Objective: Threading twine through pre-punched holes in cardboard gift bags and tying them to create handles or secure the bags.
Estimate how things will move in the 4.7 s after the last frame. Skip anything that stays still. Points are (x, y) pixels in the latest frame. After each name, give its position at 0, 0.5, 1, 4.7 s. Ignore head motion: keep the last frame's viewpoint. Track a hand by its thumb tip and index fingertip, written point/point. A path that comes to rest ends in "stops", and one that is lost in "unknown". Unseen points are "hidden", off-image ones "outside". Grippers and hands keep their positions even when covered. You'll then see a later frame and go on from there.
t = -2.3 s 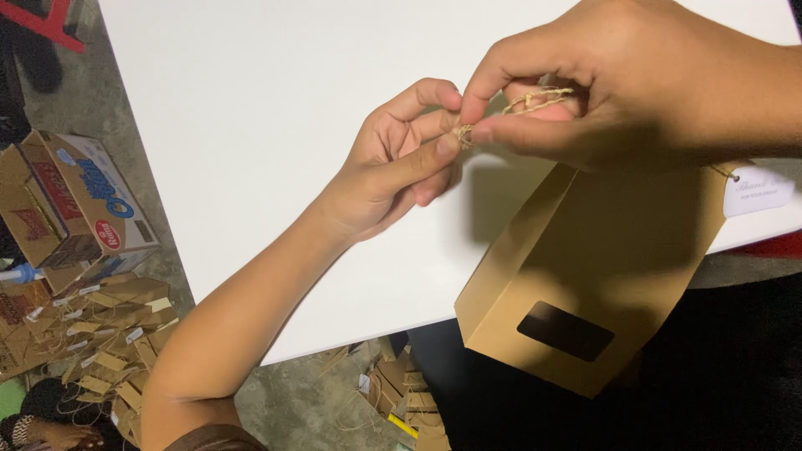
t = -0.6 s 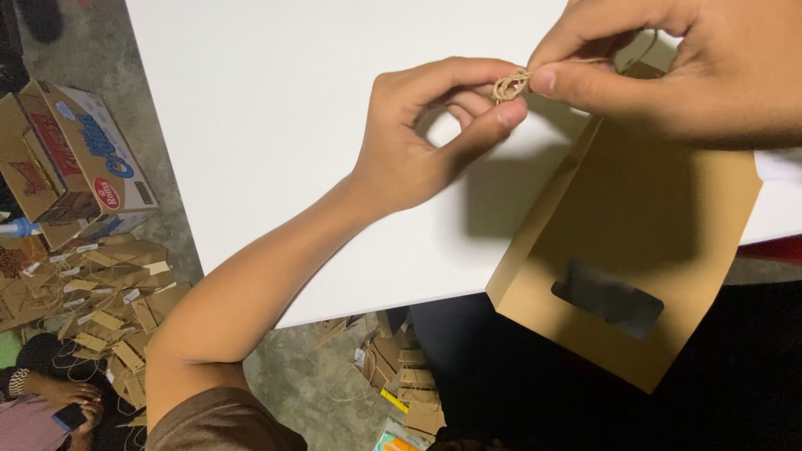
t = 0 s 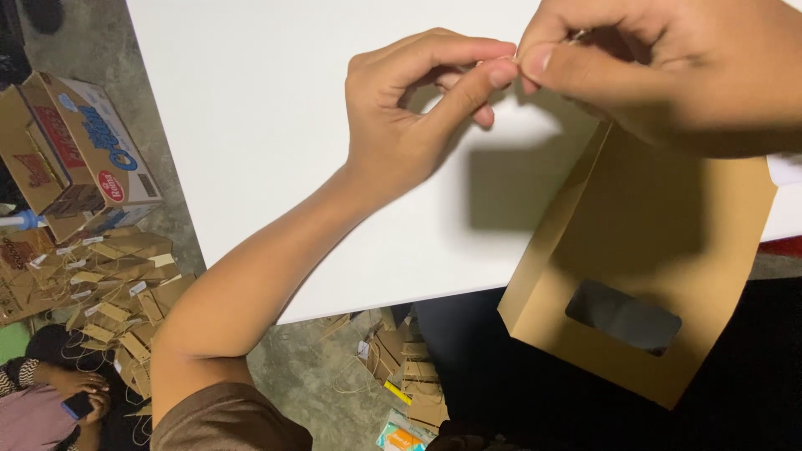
jute twine: (516, 58) (509, 48) (515, 40) (509, 29)
left hand: (504, 72)/(508, 57) (456, 86)/(449, 89) (490, 52)/(501, 76) (484, 38)/(499, 55)
right hand: (535, 56)/(535, 109) (560, 13)/(577, 73) (555, 34)/(547, 70) (538, 37)/(534, 53)

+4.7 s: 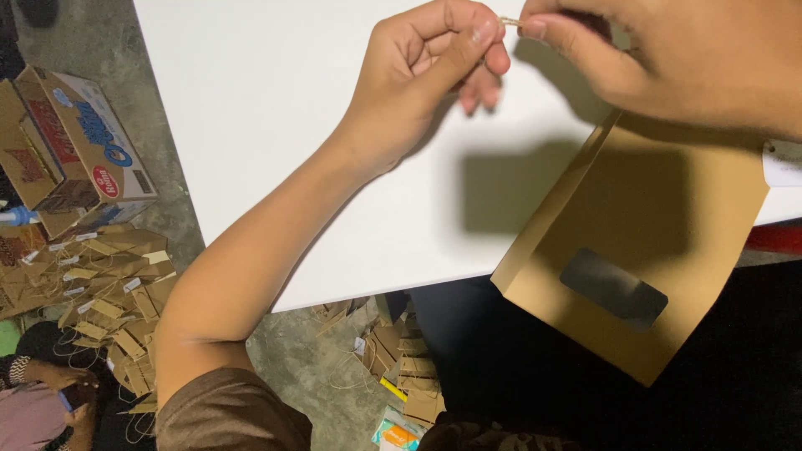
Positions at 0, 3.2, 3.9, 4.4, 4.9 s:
jute twine: (510, 21) (532, 49) (534, 68) (535, 71) (519, 61)
left hand: (488, 28)/(501, 47) (510, 47)/(518, 26) (512, 67)/(519, 67) (513, 75)/(513, 78) (483, 65)/(482, 72)
right hand: (538, 30)/(534, 47) (545, 35)/(549, 43) (540, 51)/(566, 61) (533, 74)/(542, 71) (536, 61)/(541, 49)

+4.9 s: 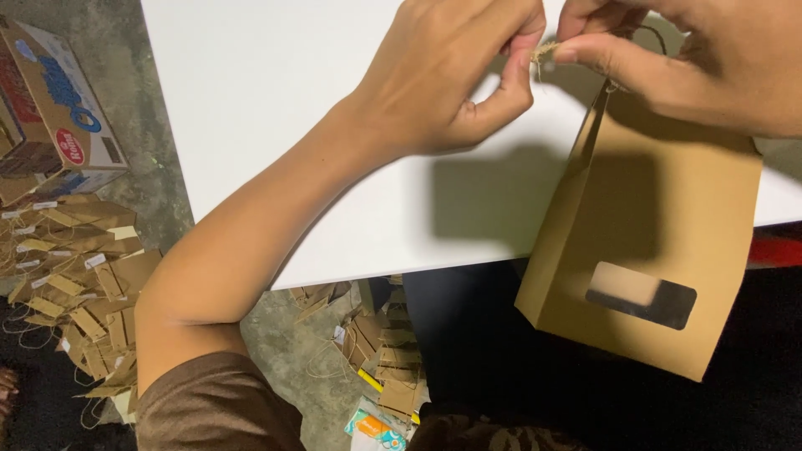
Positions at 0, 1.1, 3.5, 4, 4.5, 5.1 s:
brown cardboard gift bag with window: (648, 232) (648, 232) (634, 171) (655, 212) (619, 239) (615, 232)
jute twine: (545, 51) (564, 44) hidden hidden (614, 42) (667, 54)
left hand: (512, 51)/(512, 58) (545, 48)/(526, 55) (572, 107)/(604, 63) (553, 144)/(578, 131) (569, 150)/(587, 150) (603, 147)/(628, 36)
right hand: (559, 54)/(564, 43) (572, 40)/(630, 61) unknown

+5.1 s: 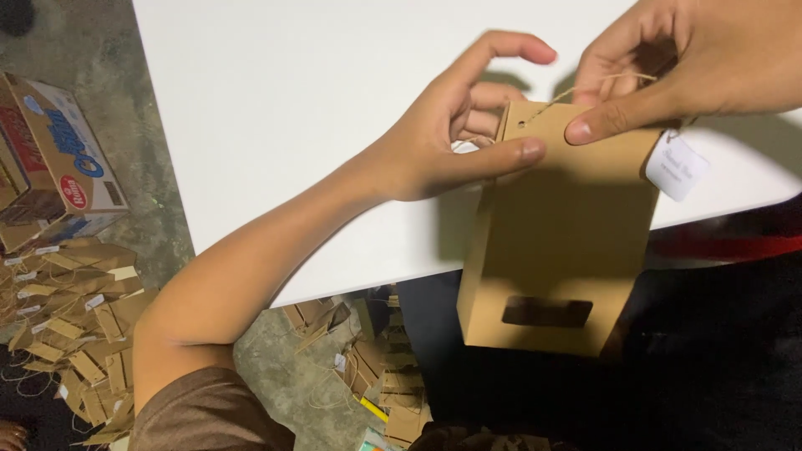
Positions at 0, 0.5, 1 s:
brown cardboard gift bag with window: (560, 232) (569, 226) (575, 256)
jute twine: (595, 79) (582, 39) (623, 108)
left hand: (539, 158)/(549, 67) (543, 188)/(519, 23) (558, 240)/(567, 55)
right hand: (567, 138)/(579, 146) (651, 21)/(639, 68) (626, 118)/(637, 109)

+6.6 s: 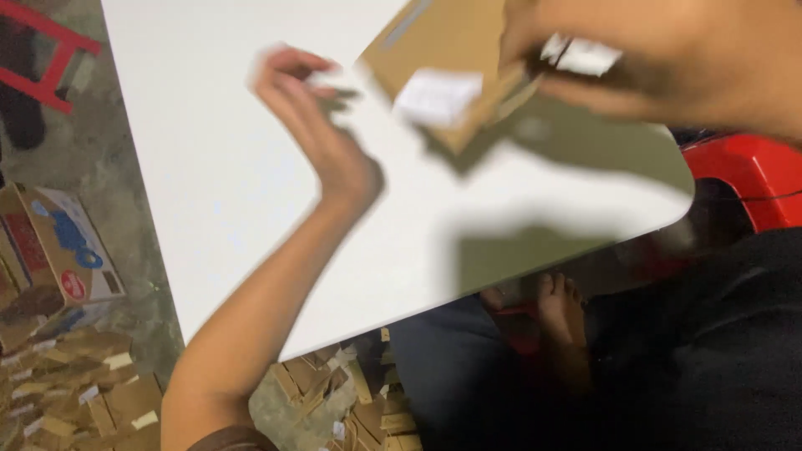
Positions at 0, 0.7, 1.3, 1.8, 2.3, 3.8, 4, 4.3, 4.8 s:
brown cardboard gift bag with window: (451, 63) (466, 136) (482, 217) (482, 240) (477, 219) (491, 233) (485, 243) (477, 253) (477, 241)
jute twine: (516, 98) (504, 73) (470, 81) (613, 103) (551, 58) hidden (480, 146) (452, 155) (465, 137)
left hand: (279, 86)/(299, 59) (369, 99)/(374, 29) (469, 147)/(465, 118) (461, 181)/(480, 108) (450, 165)/(449, 87) (454, 148)/(457, 114) (451, 144)/(454, 100) (447, 145)/(448, 103) (441, 141)/(439, 106)
right hand: (533, 81)/(515, 63) (538, 104)/(599, 114) (526, 107)/(501, 88) (653, 41)/(646, 40) (538, 136)/(536, 71) unknown

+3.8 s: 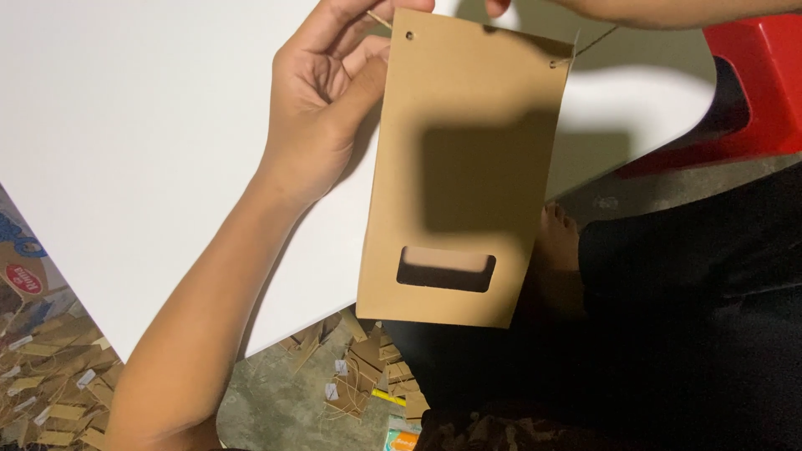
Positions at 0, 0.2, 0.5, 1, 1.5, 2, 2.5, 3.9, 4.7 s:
brown cardboard gift bag with window: (464, 169) (458, 182) (449, 195) (448, 180) (449, 180) (449, 175) (459, 180) (499, 174) (502, 151)
jute twine: hidden (436, 46) (399, 65) (417, 36) (413, 18) outside (435, 6) (288, 11) (265, 9)
left hand: (400, 54)/outside (395, 48)/outside (392, 52)/outside (383, 45)/outside (381, 39)/outside (382, 31)/outside (393, 36)/outside (421, 57)/(423, 23) (412, 36)/(409, 4)

